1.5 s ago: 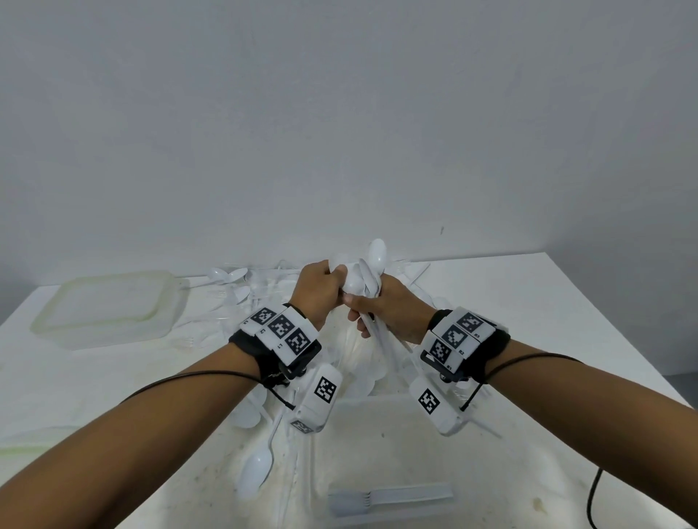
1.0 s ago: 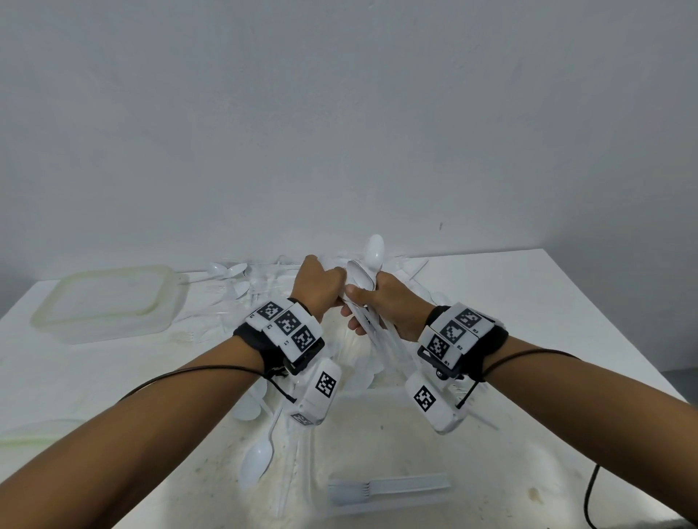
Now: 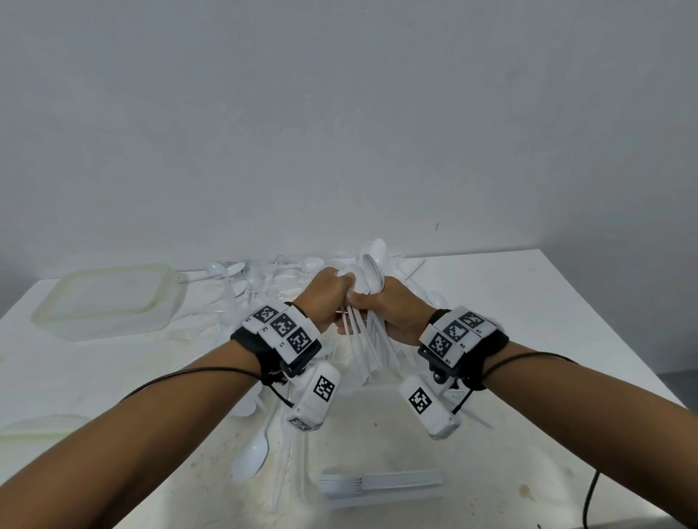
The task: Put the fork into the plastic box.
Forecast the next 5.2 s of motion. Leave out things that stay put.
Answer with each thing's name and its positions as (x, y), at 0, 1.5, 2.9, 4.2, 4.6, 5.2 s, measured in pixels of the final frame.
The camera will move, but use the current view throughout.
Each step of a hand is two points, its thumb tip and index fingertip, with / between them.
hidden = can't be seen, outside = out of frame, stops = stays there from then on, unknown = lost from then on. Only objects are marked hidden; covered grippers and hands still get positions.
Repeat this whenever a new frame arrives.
bunch of white plastic spoons: (365, 303) (367, 301) (355, 298) (348, 308) (352, 318) (386, 358)
left hand: (351, 282)/(359, 292) (327, 263)/(336, 273) (343, 270)/(344, 267) (367, 266)/(371, 267) (343, 259)/(344, 267) (362, 325)/(358, 313)
right hand: (341, 298)/(336, 296) (351, 309)/(359, 317) (341, 290)/(350, 306) (335, 285)/(331, 324) (333, 318)/(343, 317) (365, 360)/(369, 370)

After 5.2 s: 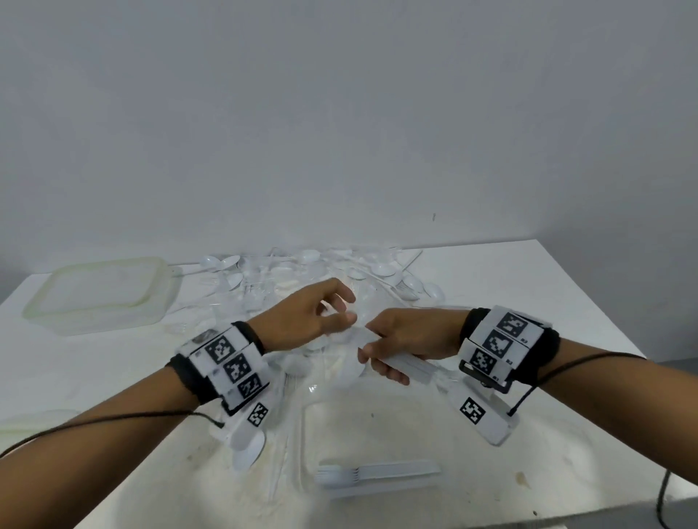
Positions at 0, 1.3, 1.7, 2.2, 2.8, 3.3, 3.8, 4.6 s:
bunch of white plastic spoons: (382, 349) (372, 457) (373, 462) (364, 481) (371, 483) stops
bunch of white plastic spoons: hidden hidden hidden hidden hidden hidden (460, 309) (449, 280)
handful of white plastic spoons: hidden hidden hidden hidden hidden hidden (223, 326) (239, 337)
left hand: (358, 315)/(353, 304) (348, 440)/(359, 439) (343, 441)/(365, 444) (337, 449)/(356, 454) (339, 438)/(362, 443) (257, 336)/(272, 336) (197, 339)/(201, 338) (250, 358)/(220, 345)
right hand: (361, 351)/(365, 361) (405, 436)/(393, 430) (406, 437)/(400, 437) (400, 458)/(402, 455) (429, 335)/(436, 340) (441, 334)/(449, 332) (461, 316)/(469, 321) (457, 294)/(458, 296)

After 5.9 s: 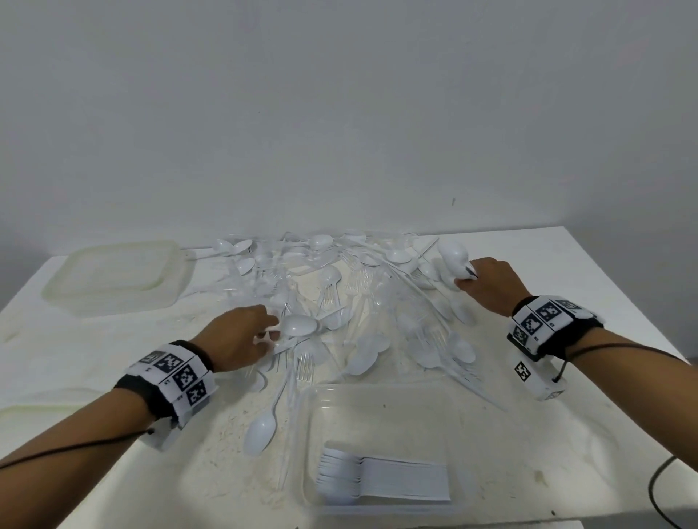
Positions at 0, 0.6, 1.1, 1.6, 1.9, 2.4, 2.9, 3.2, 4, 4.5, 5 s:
bunch of white plastic spoons: (460, 264) (434, 281) (431, 286) (438, 291) (451, 299) (465, 278) (459, 270) (448, 272) (372, 282) (368, 294) (353, 306)
handful of white plastic spoons: (290, 326) (290, 331) (290, 325) (268, 320) (237, 311) (258, 281) (320, 314) (304, 310) hidden hidden hidden
left hand: (269, 340)/(273, 339) (255, 347)/(268, 341) (266, 347)/(265, 339) (246, 328)/(248, 328) (215, 326)/(224, 323) (236, 291)/(225, 295) (296, 318)/(297, 316) (285, 312)/(279, 314) (354, 306)/(369, 318) (353, 311)/(361, 329) (346, 268)/(348, 280)
right hand: (461, 281)/(480, 288) (465, 296)/(449, 294) (456, 299)/(439, 289) (454, 303)/(449, 291) (463, 308)/(466, 303) (492, 289)/(483, 298) (454, 288)/(467, 293) (433, 284)/(441, 285) (351, 284)/(352, 298) (358, 290)/(359, 292) (339, 303)/(334, 307)

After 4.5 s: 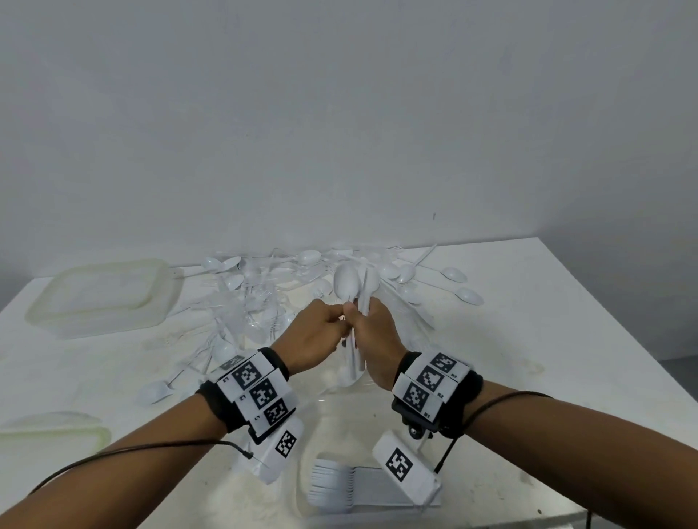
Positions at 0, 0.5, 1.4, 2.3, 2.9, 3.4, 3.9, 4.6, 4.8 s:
bunch of white plastic spoons: (356, 305) (342, 317) (348, 318) (357, 310) (347, 302) (340, 319) (345, 320) (342, 334) (342, 334)
left hand: (342, 322)/(349, 339) (333, 280)/(336, 292) (342, 265)/(345, 267) (335, 270)/(337, 279) (317, 286)/(316, 281) (329, 275)/(339, 278) (342, 281)/(345, 267) (340, 281)/(339, 271) (345, 265)/(340, 266)
right hand: (346, 302)/(346, 304) (328, 314)/(323, 318) (333, 322)/(329, 327) (347, 307)/(336, 313) (342, 317)/(333, 324) (337, 322)/(330, 329) (331, 323)/(329, 332) (319, 353)/(317, 350) (328, 352)/(324, 350)

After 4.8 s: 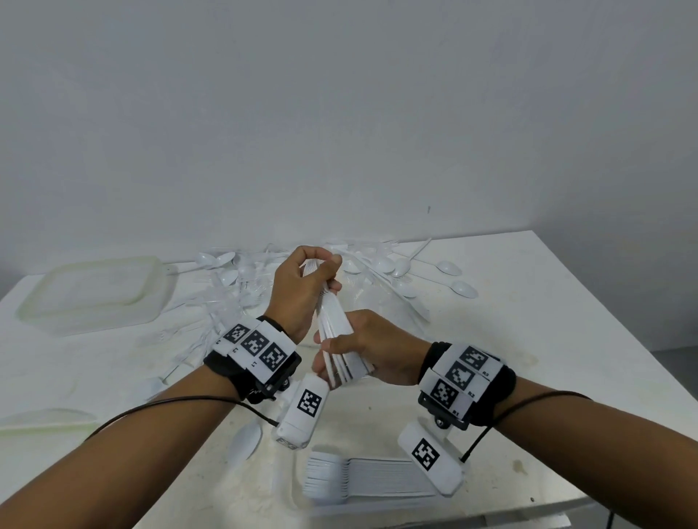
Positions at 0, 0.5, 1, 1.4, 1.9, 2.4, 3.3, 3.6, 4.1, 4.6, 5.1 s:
bunch of white plastic spoons: (336, 327) (364, 376) (373, 422) (364, 435) (365, 446) (366, 451) (362, 452) (365, 447) stops
left hand: (338, 258)/(334, 259) (334, 384)/(340, 361) (342, 430)/(342, 414) (344, 441)/(339, 427) (343, 431)/(356, 426) (322, 428)/(349, 429) (316, 430)/(342, 440) (321, 424)/(350, 427) (275, 385)/(317, 380) (249, 378)/(288, 366) (261, 372)/(297, 367)
right hand: (321, 346)/(318, 343) (378, 398)/(372, 399) (387, 439)/(387, 424) (381, 435)/(378, 419) (399, 421)/(394, 427) (403, 436)/(397, 446) (391, 436)/(402, 445) (385, 415)/(388, 427) (435, 258)/(424, 252) (421, 263)/(421, 257) (429, 281)/(436, 274)

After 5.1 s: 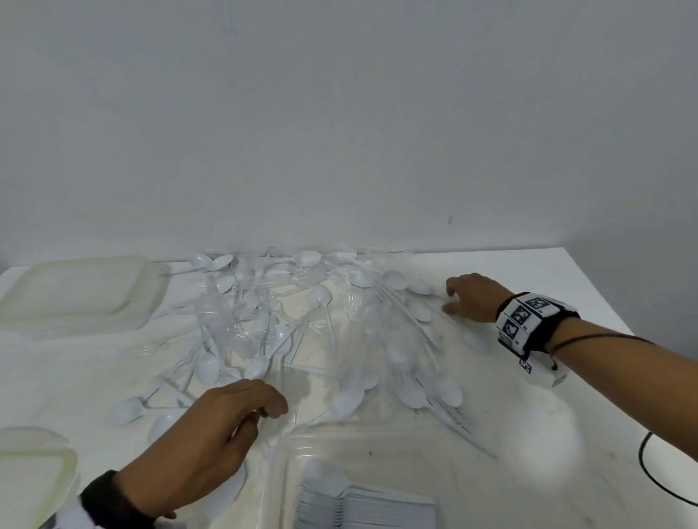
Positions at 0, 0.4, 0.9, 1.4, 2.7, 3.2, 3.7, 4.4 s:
white plastic spoon: hidden hidden (428, 276) (429, 272) (432, 269) (426, 273) (385, 293) (381, 293)
white plastic spoon: hidden hidden hidden hidden (304, 263) (305, 265) (312, 239) (321, 247)
left hand: (246, 421)/(288, 419) (240, 439)/(281, 441) (221, 384)/(249, 386) (228, 291)/(241, 283) (284, 263)/(293, 261) (288, 268)/(287, 268) (296, 248)/(293, 250) (306, 256)/(297, 259)
right hand: (445, 303)/(453, 295) (430, 320)/(436, 318) (450, 287)/(455, 294) (441, 287)/(454, 293) (443, 285)/(462, 289) (445, 292)/(442, 292) (419, 293)/(395, 289) (412, 304)/(397, 299)

